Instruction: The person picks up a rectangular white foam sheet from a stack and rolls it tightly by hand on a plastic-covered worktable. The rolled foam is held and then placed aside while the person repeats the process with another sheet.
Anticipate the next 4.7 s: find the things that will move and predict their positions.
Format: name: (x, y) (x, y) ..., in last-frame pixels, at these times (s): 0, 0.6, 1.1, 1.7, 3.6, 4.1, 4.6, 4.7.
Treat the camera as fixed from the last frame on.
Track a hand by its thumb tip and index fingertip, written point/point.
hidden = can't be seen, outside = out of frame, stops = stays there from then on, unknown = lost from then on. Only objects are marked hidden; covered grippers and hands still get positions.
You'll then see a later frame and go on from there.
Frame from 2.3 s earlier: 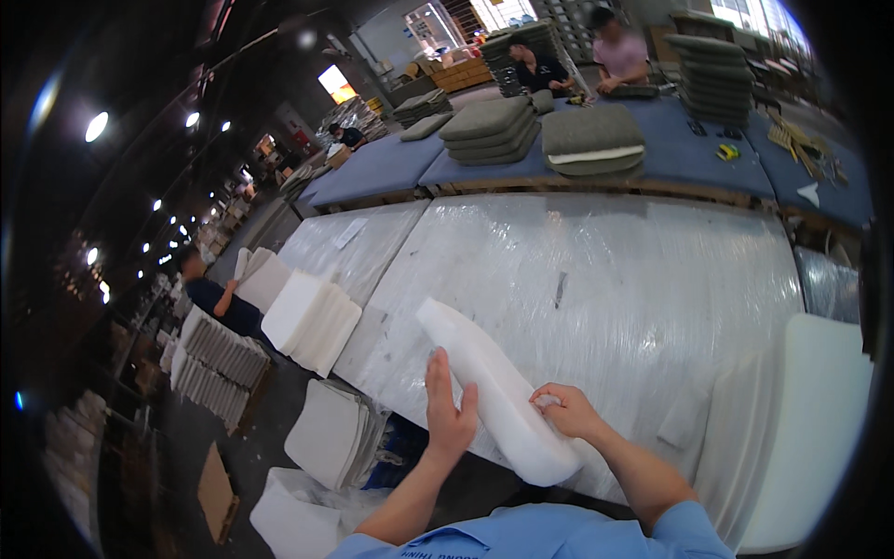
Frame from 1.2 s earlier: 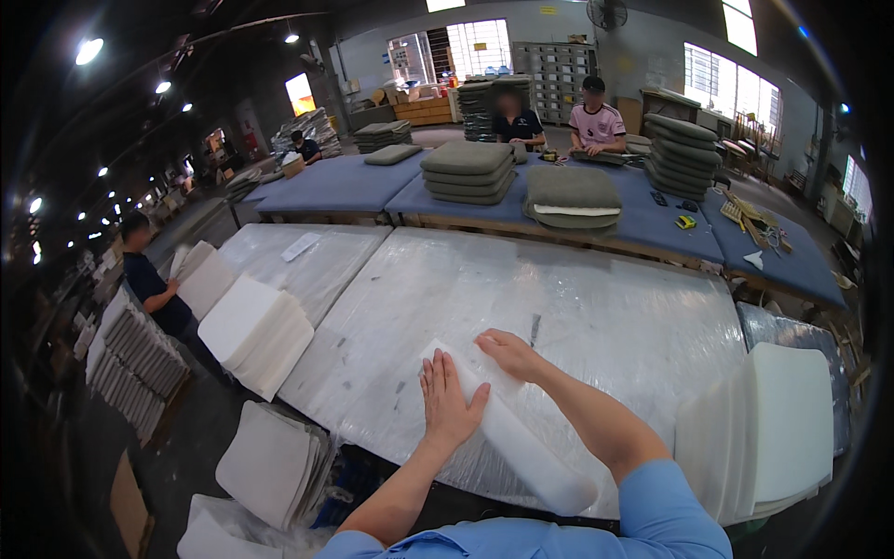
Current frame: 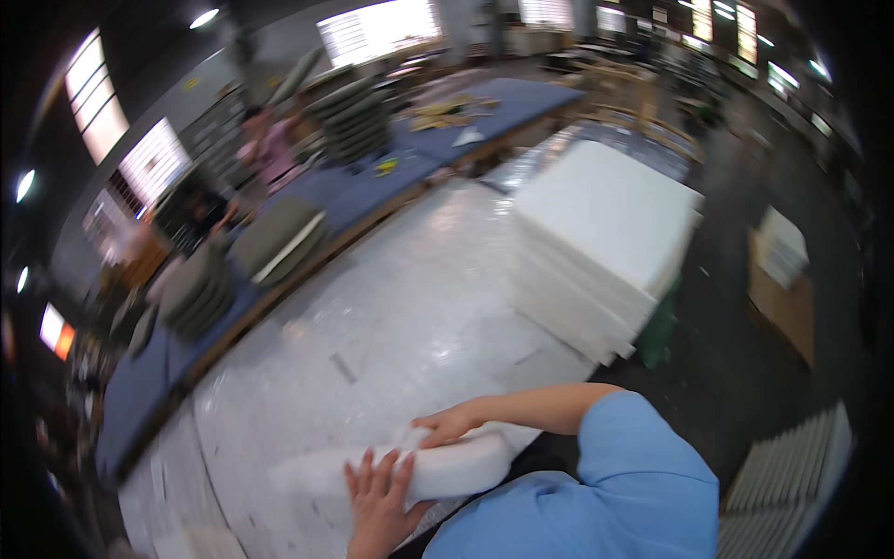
white batting-wrapped foam cushion: (395, 470) (451, 436) (530, 387) hidden (449, 362) (469, 427) (463, 416) (459, 412)
tuft of white fiber batting: (412, 437) (556, 368) (682, 339) (685, 328) hidden hidden hidden hidden
left hand: (429, 503)/(408, 457) (396, 446)/(391, 408) (467, 397)/(434, 362) (432, 397)/(397, 368) (450, 413)/(422, 377) (470, 415)/(435, 385) (489, 406)/(468, 384) (490, 410)/(470, 390)
right hand: (417, 449)/(408, 426) (552, 383)/(556, 364) (681, 341)/(682, 336) (684, 327)/(687, 325) (633, 256)/(631, 263) (685, 272)/(686, 272) (584, 406)/(574, 383) (556, 403)/(545, 362)

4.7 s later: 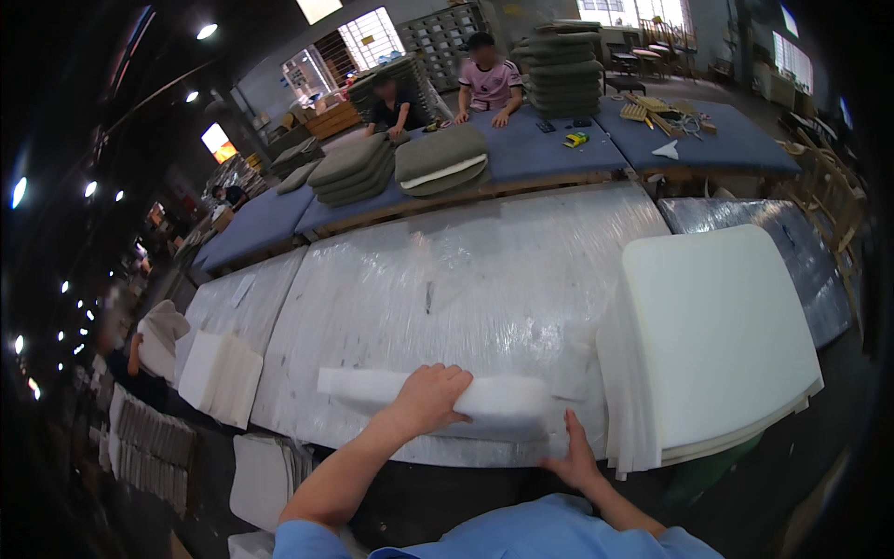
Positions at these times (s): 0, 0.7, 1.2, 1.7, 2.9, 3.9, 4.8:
white batting-wrapped foam cushion: (439, 400) (409, 364) (408, 366) (392, 357) (398, 376) (391, 379) (406, 354)
left hand: (464, 418)/(462, 390) (406, 379)/(421, 362) (418, 429)/(434, 370) (424, 428)/(430, 371) (436, 429)/(418, 378) (433, 433)/(421, 389) (428, 370)/(444, 355)
right hand: (542, 458)/(567, 416) (476, 428)/(487, 410) (471, 448)/(486, 421) (424, 408)/(452, 406) (459, 411)/(464, 423) (463, 398)/(462, 402) (517, 459)/(528, 452)

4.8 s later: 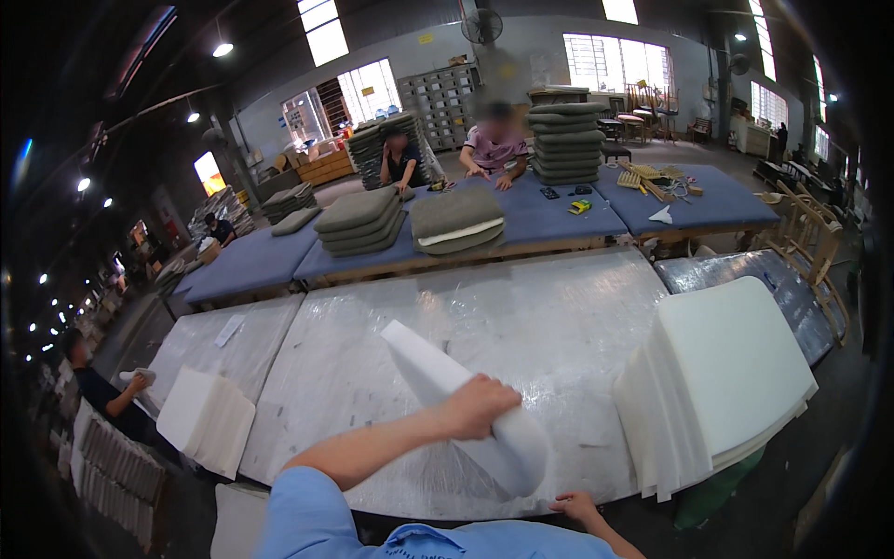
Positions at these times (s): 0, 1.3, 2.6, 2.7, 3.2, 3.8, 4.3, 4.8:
white batting-wrapped foam cushion: (468, 409) (484, 473) (464, 496) (466, 495) (472, 499) (474, 495) (472, 495) (462, 496)
left hand: (491, 424)/(508, 408) (406, 456)/(380, 425) (392, 482)/(366, 460) (392, 480)/(366, 458) (391, 479)/(381, 459) (389, 475)/(380, 455) (389, 475)/(379, 453) (388, 475)/(360, 451)
right hand: (548, 507)/(557, 500) (586, 485)/(590, 460) (385, 456)/(407, 475) (381, 464)/(404, 477) (418, 466)/(436, 473) (409, 460)/(422, 468) (416, 466)/(431, 471) (387, 465)/(401, 472)

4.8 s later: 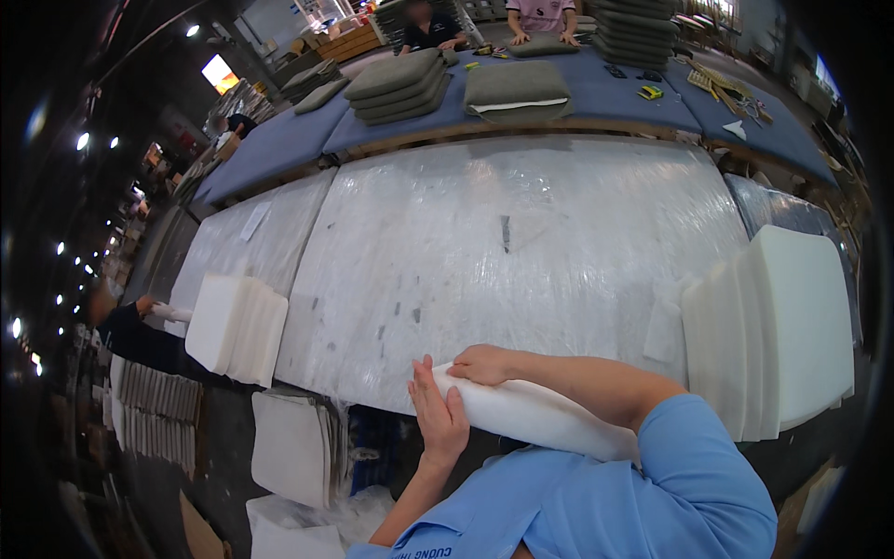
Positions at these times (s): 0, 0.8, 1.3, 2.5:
white batting-wrapped foam cushion: (532, 414) (550, 413) (544, 411) (549, 406)
left hand: (452, 391)/(418, 361) (477, 387)/(470, 356) (505, 407)/(494, 371) (505, 398)/(497, 362)
right hand: (447, 373)/(460, 378) (486, 383)/(499, 393) (511, 382)/(524, 395) (523, 386)/(528, 386)

